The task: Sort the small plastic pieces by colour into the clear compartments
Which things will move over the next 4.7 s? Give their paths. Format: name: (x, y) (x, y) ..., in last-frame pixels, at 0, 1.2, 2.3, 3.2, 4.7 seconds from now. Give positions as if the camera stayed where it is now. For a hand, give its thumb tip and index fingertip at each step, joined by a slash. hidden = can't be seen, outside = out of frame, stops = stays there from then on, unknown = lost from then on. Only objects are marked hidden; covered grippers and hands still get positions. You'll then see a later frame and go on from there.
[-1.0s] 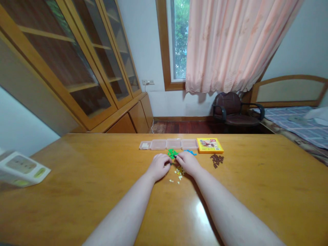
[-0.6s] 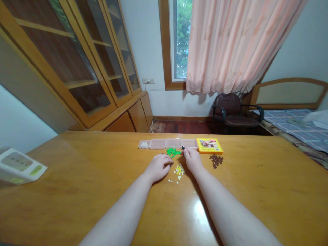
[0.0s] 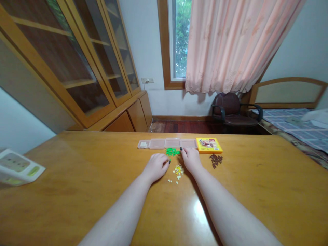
pile of cream plastic pieces: (178, 173) (178, 170) (156, 162) (152, 160) (153, 154)
pile of yellow plastic pieces: (179, 170) (179, 170) (156, 163) (151, 160) (151, 154)
left hand: (169, 163)/(171, 162) (179, 177)/(170, 162) (177, 177)/(173, 161) (172, 177)/(162, 163) (140, 160)/(145, 153)
right hand: (182, 149)/(181, 154) (181, 149)/(179, 153) (177, 153)/(176, 161) (178, 153)/(177, 160) (148, 177)/(146, 162)

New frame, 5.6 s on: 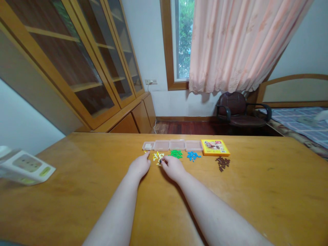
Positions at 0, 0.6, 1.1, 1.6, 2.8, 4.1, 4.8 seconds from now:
pile of yellow plastic pieces: (156, 156) (156, 156) (154, 156) (151, 156) (148, 155) stops
left hand: (148, 161)/(150, 153) (150, 159)/(154, 152) (149, 164)/(153, 155) (149, 165)/(151, 156) (154, 169)/(160, 160) (156, 173)/(157, 163) (154, 169)/(157, 161)
right hand: (163, 161)/(161, 164) (161, 165)/(158, 166) (162, 166)/(160, 167) (159, 170)/(156, 167) (163, 165)/(160, 163) (159, 170)/(158, 163) (159, 170)/(161, 166)

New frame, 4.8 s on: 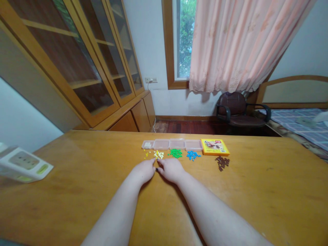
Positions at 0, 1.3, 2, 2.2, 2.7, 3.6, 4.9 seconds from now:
left hand: (153, 168)/(156, 160) (152, 167)/(151, 157) (152, 164)/(151, 155) (150, 163)/(149, 154) (153, 165)/(157, 157) stops

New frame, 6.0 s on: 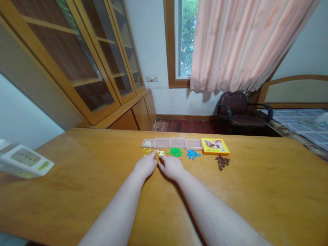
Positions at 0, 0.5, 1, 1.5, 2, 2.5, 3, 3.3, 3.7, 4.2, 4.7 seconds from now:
left hand: (154, 160)/(157, 151) (155, 162)/(156, 164) (151, 162)/(150, 152) (156, 159)/(156, 152) (151, 165)/(144, 156) (151, 163)/(146, 158) (153, 163)/(147, 157) (154, 163)/(148, 156) (153, 161)/(146, 157) (154, 160)/(151, 152) (150, 157)/(149, 150)

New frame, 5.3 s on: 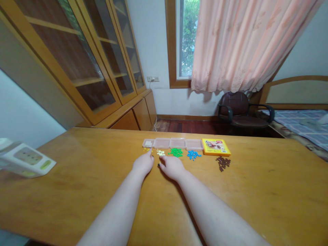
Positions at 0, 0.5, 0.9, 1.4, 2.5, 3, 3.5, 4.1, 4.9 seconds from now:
left hand: (151, 157)/(151, 150) (157, 161)/(154, 154) (170, 175)/(161, 161) (173, 178)/(167, 162) (164, 157)/(156, 149) (165, 159)/(158, 149) (164, 157)/(158, 149) (163, 156)/(158, 149) (168, 164)/(166, 153)
right hand: (160, 165)/(160, 159) (167, 154)/(165, 150) (176, 149)/(172, 145) (176, 148)/(172, 146) (172, 149)/(169, 147) (171, 149)/(168, 148) (171, 149)/(168, 148) (170, 149)/(167, 150) (170, 149)/(166, 151)

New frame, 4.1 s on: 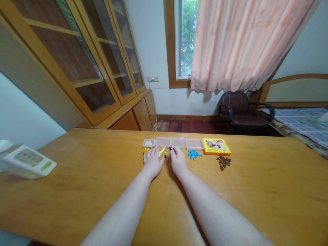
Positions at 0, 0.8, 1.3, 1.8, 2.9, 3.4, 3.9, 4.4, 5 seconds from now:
small clear plastic container: (149, 143) (149, 143) (149, 143) (149, 143) (149, 143) (149, 143) (141, 145) (142, 144) (135, 147)
left hand: (164, 156)/(159, 148) (168, 164)/(167, 153) unknown
right hand: (171, 149)/(168, 150) (171, 148)/(167, 151) (170, 150)/(167, 151) (169, 149)/(167, 153) (169, 151)/(167, 155) (169, 150)/(166, 154) (169, 150)/(166, 153) (169, 151)/(166, 154) (166, 154)/(165, 159)

